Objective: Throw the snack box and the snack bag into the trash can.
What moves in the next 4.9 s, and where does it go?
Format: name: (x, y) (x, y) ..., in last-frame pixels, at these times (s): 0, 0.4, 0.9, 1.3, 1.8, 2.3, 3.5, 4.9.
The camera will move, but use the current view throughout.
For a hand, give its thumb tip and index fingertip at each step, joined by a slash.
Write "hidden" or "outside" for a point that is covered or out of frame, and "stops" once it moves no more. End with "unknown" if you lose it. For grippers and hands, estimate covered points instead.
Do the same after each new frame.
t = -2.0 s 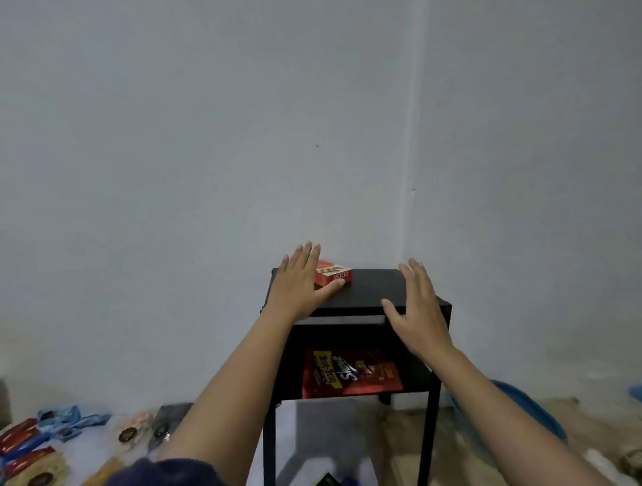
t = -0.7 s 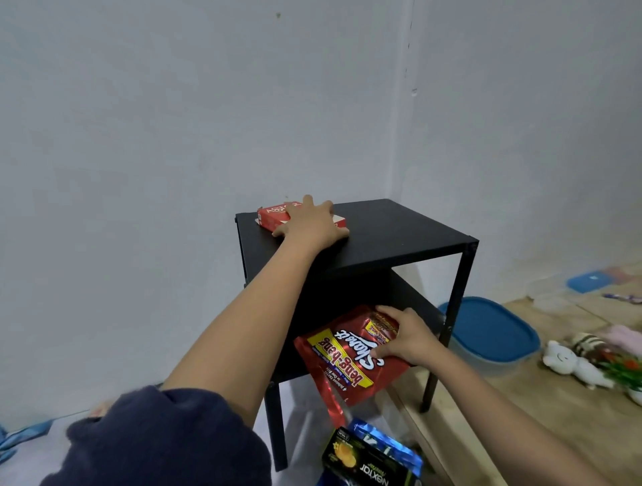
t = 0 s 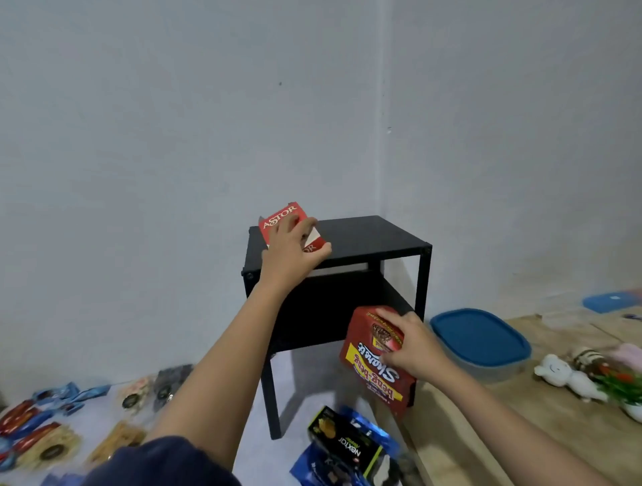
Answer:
red Astor snack box: (291, 228) (172, 314) outside hidden hidden hidden hidden hidden
red Beng-Beng snack bag: (379, 358) (282, 411) outside hidden hidden hidden hidden hidden
left hand: (330, 242)/(319, 220) (221, 324)/(200, 291) outside unknown
right hand: (377, 355)/(376, 303) (287, 413)/(275, 349) outside unknown

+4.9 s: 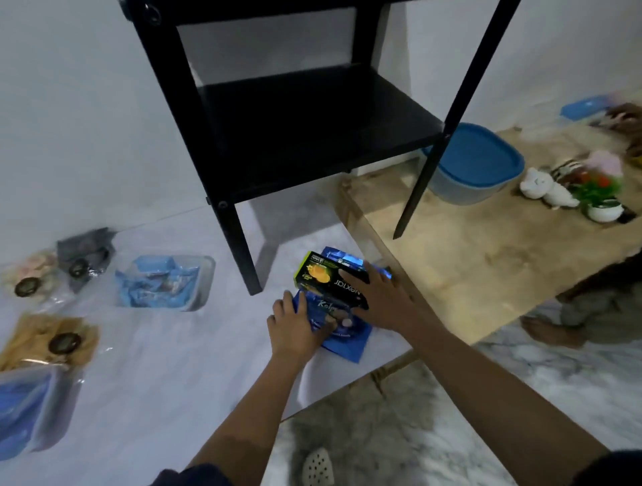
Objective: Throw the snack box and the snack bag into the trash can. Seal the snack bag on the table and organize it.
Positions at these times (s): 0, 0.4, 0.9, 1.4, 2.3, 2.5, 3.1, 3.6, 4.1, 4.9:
black Nextar snack box: (334, 282) (339, 264) (369, 329) outside hidden hidden outside outside hidden hidden
blue Kalpa snack bag: (335, 323) (336, 318) (313, 372) outside hidden hidden outside outside hidden hidden
left hand: (333, 319)/(301, 288) (332, 321)/(321, 299) (311, 398)/(290, 371) outside unknown
right hand: (350, 307)/(342, 268) (353, 292)/(347, 251) (359, 330)/(328, 280) outside unknown

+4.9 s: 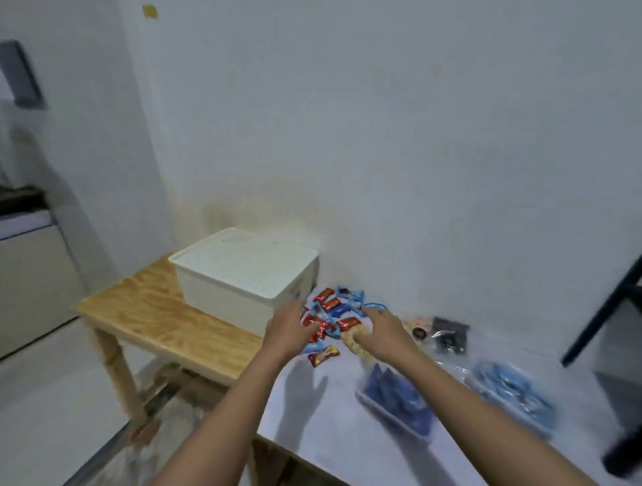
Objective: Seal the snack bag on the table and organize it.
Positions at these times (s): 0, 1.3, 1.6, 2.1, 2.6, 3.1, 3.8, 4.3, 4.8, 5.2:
clear bag of pastel snacks: (417, 330) (417, 318) (418, 314) (448, 301) (470, 295) (463, 298) (457, 294) (453, 297) (456, 301) (457, 310)
left hand: (321, 323)/(308, 301) (408, 326)/(404, 316) (402, 302)/(409, 300) (439, 266)/(443, 267) (461, 265)/(463, 265) (457, 267)/(461, 267) (460, 262)/(461, 265) (457, 267)/(459, 269) (462, 271)/(463, 272) (464, 285)/(464, 285)
right hand: (355, 334)/(364, 306) (441, 335)/(442, 328) (448, 310)/(439, 303) (474, 275)/(472, 273) (497, 276)/(497, 276) (485, 277)/(486, 276) (475, 271)/(476, 270) (469, 273)/(467, 272) (481, 279)/(478, 276) (489, 298)/(486, 293)

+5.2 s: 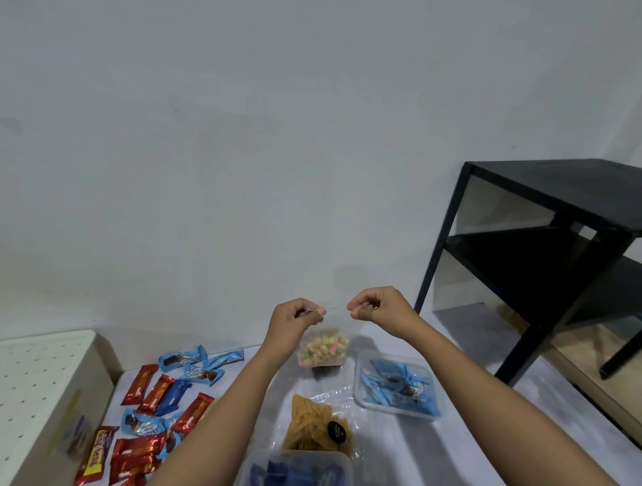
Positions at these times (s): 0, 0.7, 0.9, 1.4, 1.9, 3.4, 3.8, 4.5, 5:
clear bag of pastel snacks: (324, 344) (334, 350) (329, 353) (325, 351) (326, 356) (337, 375) (338, 376) (328, 376) (350, 375)
left hand: (322, 312)/(323, 314) (324, 317)/(329, 317) (323, 317)/(328, 317) (316, 308)/(320, 306) (330, 302)/(334, 299) (326, 347)/(330, 351) (326, 351)/(331, 353) (328, 352)/(330, 357) (341, 333)/(346, 337)
right hand: (353, 316)/(349, 312) (361, 326)/(362, 326) (358, 328)/(359, 329) (352, 318)/(352, 320) (336, 334)/(323, 321) (335, 360)/(334, 360) (336, 358)/(336, 362) (347, 371)/(340, 361) (354, 343)/(352, 341)

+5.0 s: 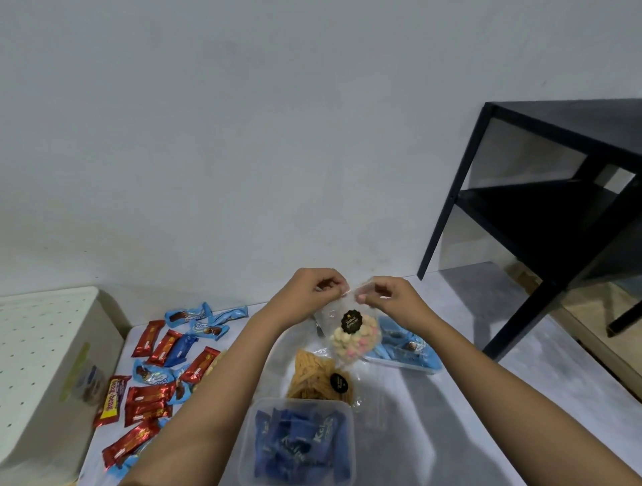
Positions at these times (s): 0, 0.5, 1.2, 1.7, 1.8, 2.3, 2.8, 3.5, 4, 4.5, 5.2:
clear bag of pastel snacks: (352, 330) (386, 283) (373, 275) stops
clear bag of dark snacks: (322, 296) (322, 296) (322, 296) (326, 303) (320, 304) (312, 301) (319, 321) (327, 324) (324, 323) (328, 329) (329, 333)
left hand: (343, 289)/(348, 292) (366, 263)/(367, 259) (346, 263)/(347, 262) (323, 339)/(305, 325) (318, 342)/(304, 326) (299, 296)/(294, 298) (325, 291)/(328, 287) (298, 296)/(298, 291) (296, 296)/(301, 298) (298, 296)/(306, 302) (309, 300)/(314, 305)
right hand: (357, 298)/(355, 297) (405, 255)/(399, 256) (395, 256)/(395, 256) (334, 318)/(341, 301) (326, 316)/(334, 301) (316, 308)/(326, 302) (333, 304)/(329, 295) (351, 296)/(346, 292) (351, 299)/(348, 301) (343, 302)/(345, 304) (327, 302)/(329, 306)

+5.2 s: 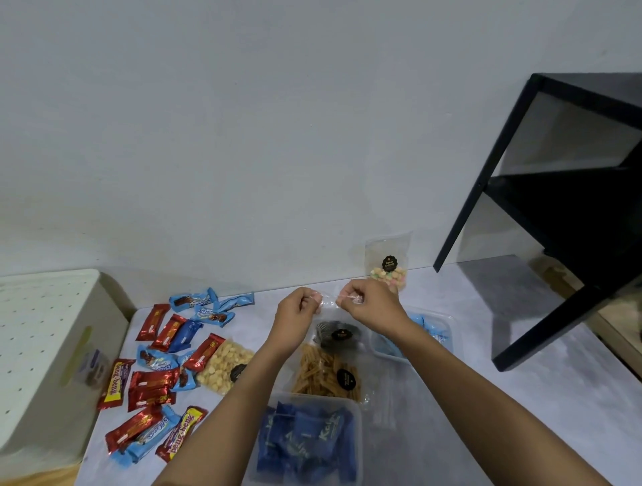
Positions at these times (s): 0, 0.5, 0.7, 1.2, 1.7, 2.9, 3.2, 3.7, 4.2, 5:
clear bag of dark snacks: (338, 330) (339, 333) (340, 332) (337, 320) (337, 326) (341, 293) (340, 285) (337, 275) stops
clear bag of orange chips: (329, 374) (329, 374) (329, 374) (329, 374) (329, 374) (329, 374) (329, 374) (329, 374) (326, 379) (307, 331)
left hand: (317, 293)/(322, 298) (322, 294)/(330, 299) (320, 295)/(326, 296) (321, 281)/(312, 290) (329, 294)/(335, 297) (320, 254)/(322, 250) (320, 244)/(320, 243) (342, 296)/(342, 294) (353, 375)/(353, 345) (304, 304)/(304, 295)
right hand: (337, 296)/(339, 301) (331, 295)/(338, 301) (330, 295)/(332, 299) (350, 291)/(347, 292) (346, 294)/(345, 301) (365, 252)/(366, 251) (360, 242)/(368, 238) (389, 287)/(390, 284) (369, 415)/(382, 413) (338, 320)/(340, 316)

